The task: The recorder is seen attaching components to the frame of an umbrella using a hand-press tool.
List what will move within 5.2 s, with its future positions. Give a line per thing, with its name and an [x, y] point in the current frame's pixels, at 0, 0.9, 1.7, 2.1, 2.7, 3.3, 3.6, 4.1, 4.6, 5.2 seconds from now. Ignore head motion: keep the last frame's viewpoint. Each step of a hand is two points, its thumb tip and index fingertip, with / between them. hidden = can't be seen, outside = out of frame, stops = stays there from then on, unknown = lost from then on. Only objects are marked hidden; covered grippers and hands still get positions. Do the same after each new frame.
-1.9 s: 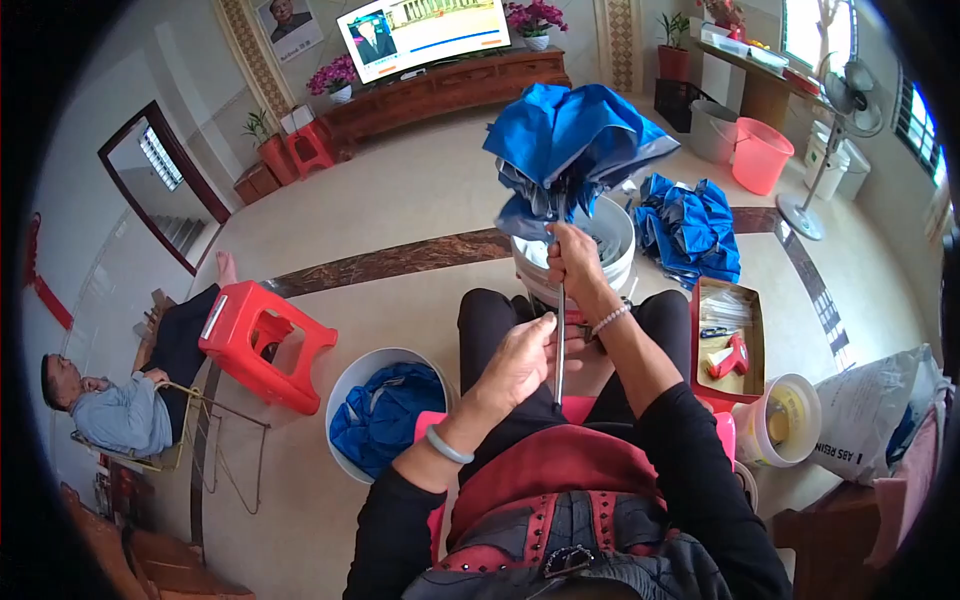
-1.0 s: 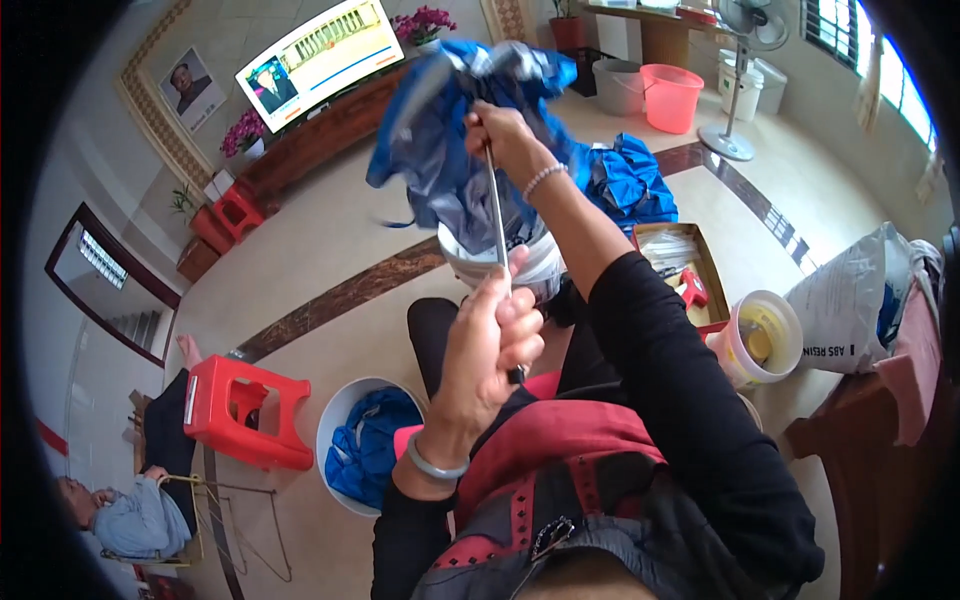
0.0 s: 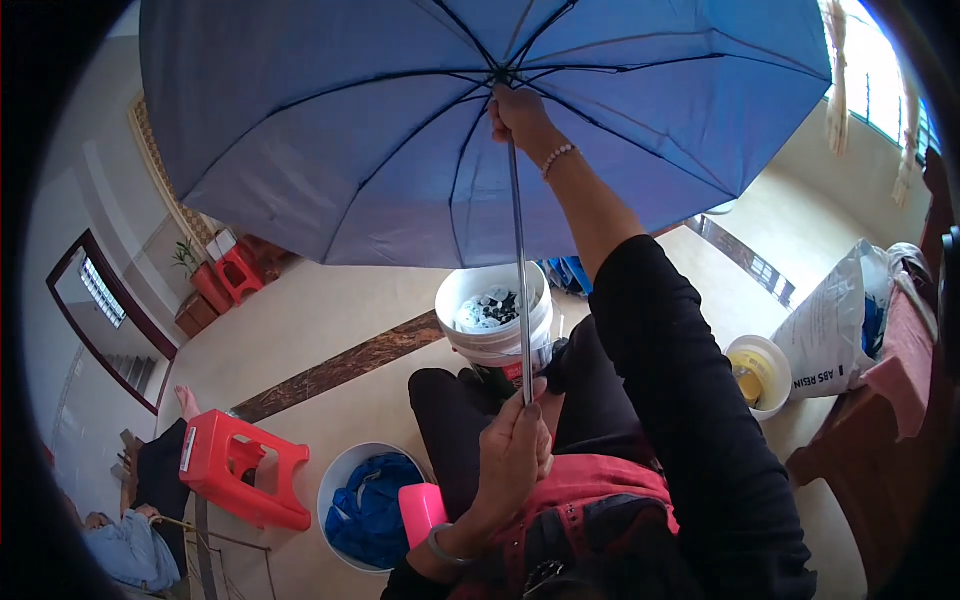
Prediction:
blue and silver folding umbrella: [502, 78] [497, 75] [491, 231] [502, 238] [522, 258] [523, 265] [516, 251] [516, 253] [532, 244] [560, 273]
left hand: [534, 404]/[547, 385] [542, 385]/[550, 363] [521, 382]/[535, 378] [485, 362]/[494, 360] [413, 377]/[424, 373] [420, 373]/[430, 370] [425, 373]/[432, 367] [481, 381]/[466, 366] [497, 393]/[486, 386] [649, 353]/[648, 344]
right hand: [496, 86]/[494, 109] [516, 145]/[509, 126] [488, 184]/[483, 185] [574, 328]/[571, 329] [561, 418]/[544, 404] [565, 420]/[532, 403] [560, 430]/[537, 416] [597, 307]/[586, 285] [694, 264]/[701, 272] [669, 322]/[675, 336]

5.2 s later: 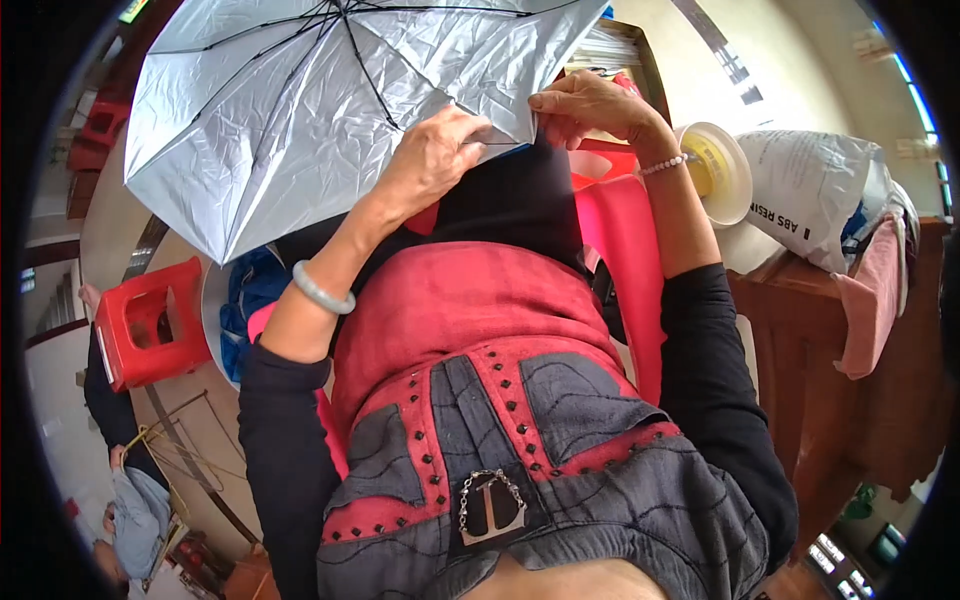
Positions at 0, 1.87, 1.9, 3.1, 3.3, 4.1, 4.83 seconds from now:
blue and silver folding umbrella: [339, 30] [311, 9] [315, 8] [319, 12] [327, 6] [334, 10] [340, 11]
left hand: [483, 145]/[485, 129] [330, 151]/[331, 157] [329, 155]/[330, 159] [332, 157]/[329, 163] [341, 145]/[334, 149] [328, 108]/[325, 102] [332, 21]/[342, 25]
right hand: [534, 102]/[546, 122] [584, 59]/[594, 80] [584, 64]/[596, 84] unknown

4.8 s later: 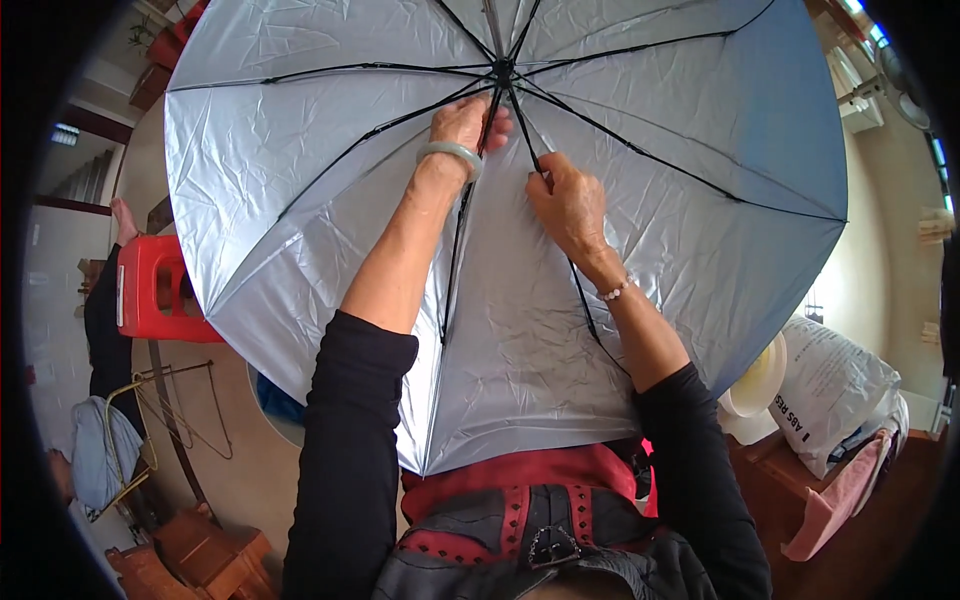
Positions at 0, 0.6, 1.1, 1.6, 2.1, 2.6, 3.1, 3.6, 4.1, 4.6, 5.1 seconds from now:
blue and silver folding umbrella: [502, 87] [505, 87] [517, 84] [521, 83] [526, 82] [533, 82] [536, 82] [542, 84] stops
left hand: [488, 95]/[498, 104] [489, 97]/[499, 107] [505, 93]/[514, 102] [509, 91]/[517, 103] [524, 91]/[520, 107] [534, 88]/[538, 112] [538, 91]/[534, 112] [541, 93]/[539, 109] [543, 95]/[542, 110] [537, 93]/[544, 104] [533, 97]/[545, 107]
right hand: [539, 178]/[545, 169] [567, 89]/[556, 80] [550, 82]/[535, 72] [557, 85]/[549, 91] [562, 80]/[556, 102] [571, 88]/[563, 110] [581, 85]/[571, 98] [589, 79]/[566, 75] [581, 80]/[572, 88] [585, 79]/[582, 98] [589, 81]/[583, 104]

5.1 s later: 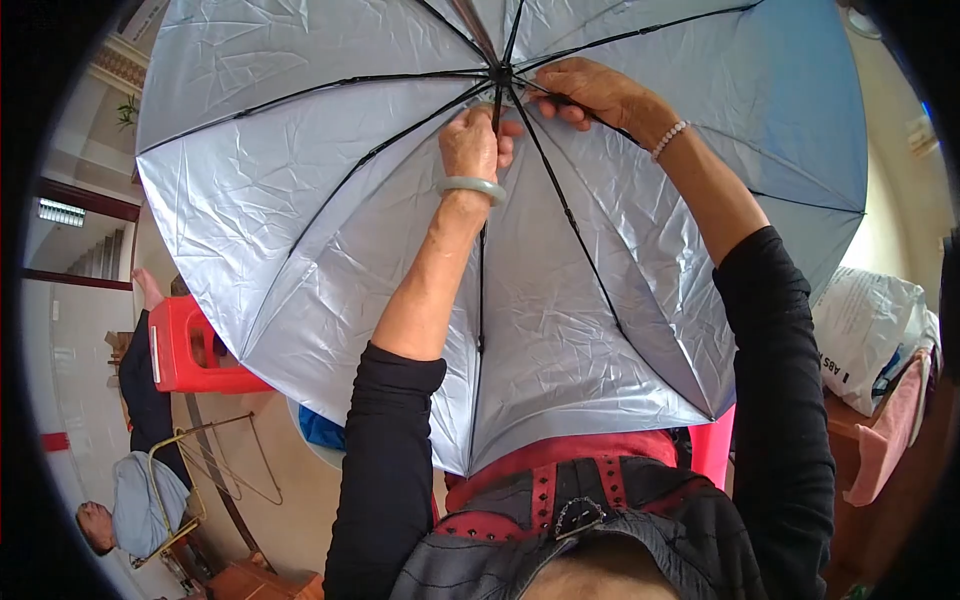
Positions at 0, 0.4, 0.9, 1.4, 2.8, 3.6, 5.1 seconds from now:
right hand: [535, 77]/[535, 100] [537, 76]/[537, 99] [542, 76]/[539, 100] [545, 87]/[544, 106] [546, 85]/[547, 106] [520, 111]/[512, 124] [524, 113]/[526, 125]

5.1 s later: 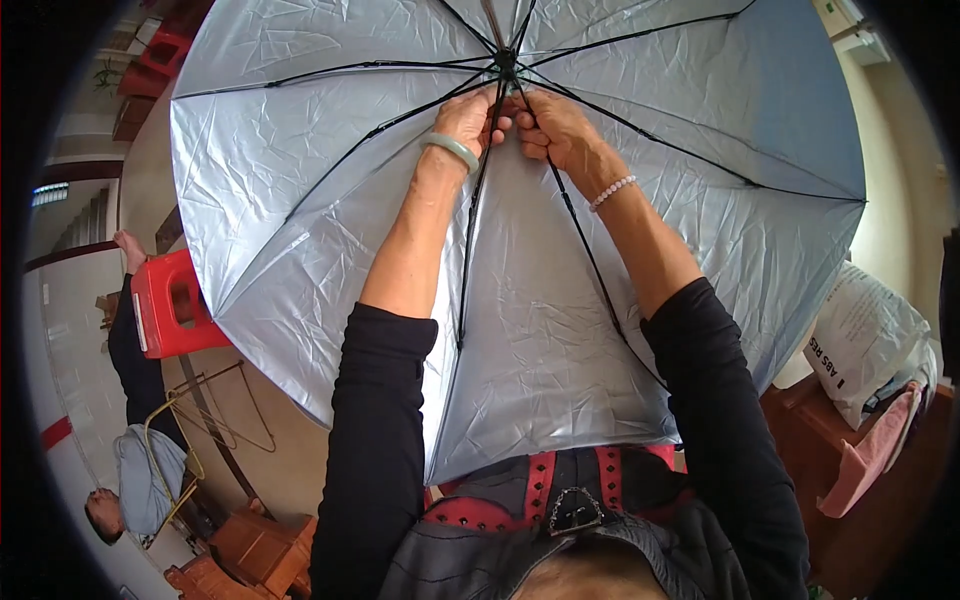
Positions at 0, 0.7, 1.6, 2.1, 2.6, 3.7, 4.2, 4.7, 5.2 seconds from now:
blue and silver folding umbrella: [506, 73] [507, 78] [509, 81] [512, 86] [498, 89] [515, 89] [509, 93] [530, 125] [547, 109]
left hand: [496, 87]/[506, 96] [493, 101]/[510, 106] [494, 106]/[507, 111] [457, 61]/[455, 61] [478, 77]/[474, 86] [439, 227]/[430, 211] [472, 310]/[456, 308] [461, 291]/[448, 289] [473, 282]/[475, 293]
right hand: [521, 96]/[521, 107] [528, 96]/[518, 109] [537, 105]/[524, 118] [538, 114]/[531, 130] [529, 111]/[521, 129] [544, 117]/[547, 122] [596, 135]/[594, 142] [811, 186]/[799, 178] [782, 310]/[781, 321]

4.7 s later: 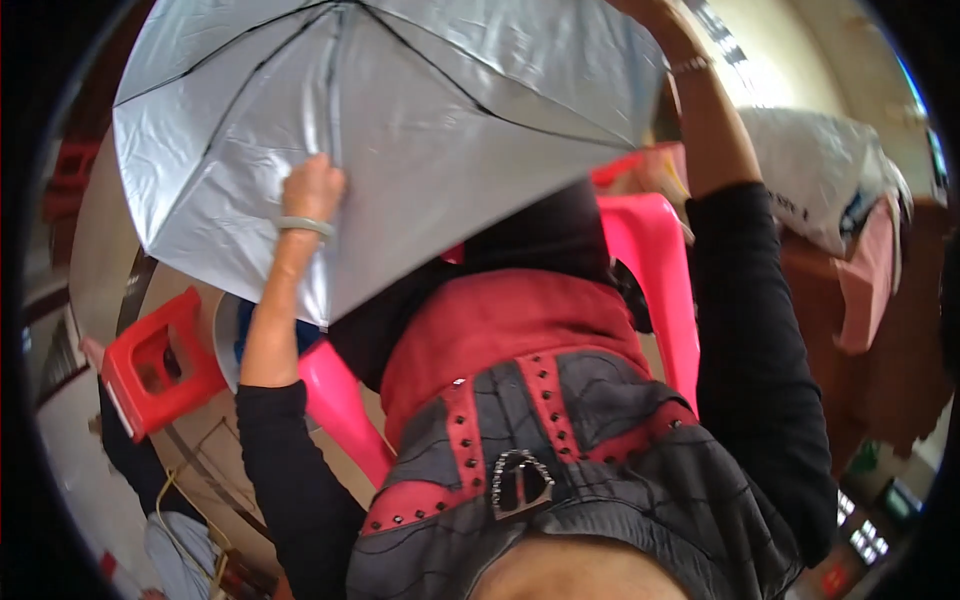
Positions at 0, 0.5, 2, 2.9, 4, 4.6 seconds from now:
blue and silver folding umbrella: [348, 22] [355, 4] [275, 40] [311, 118] stops
red hand-press tagging gun: hidden [629, 110] outside [361, 162] [359, 180] [358, 181]
left hand: [332, 170]/[322, 176] [339, 158]/[344, 167] [330, 167]/[335, 169] [317, 187]/[321, 172] [315, 185]/[324, 193] [317, 186]/[326, 193]
right hand: outside [651, 102]/[655, 113] outside [344, 180]/[344, 180] [345, 185]/[338, 186] [343, 192]/[337, 194]

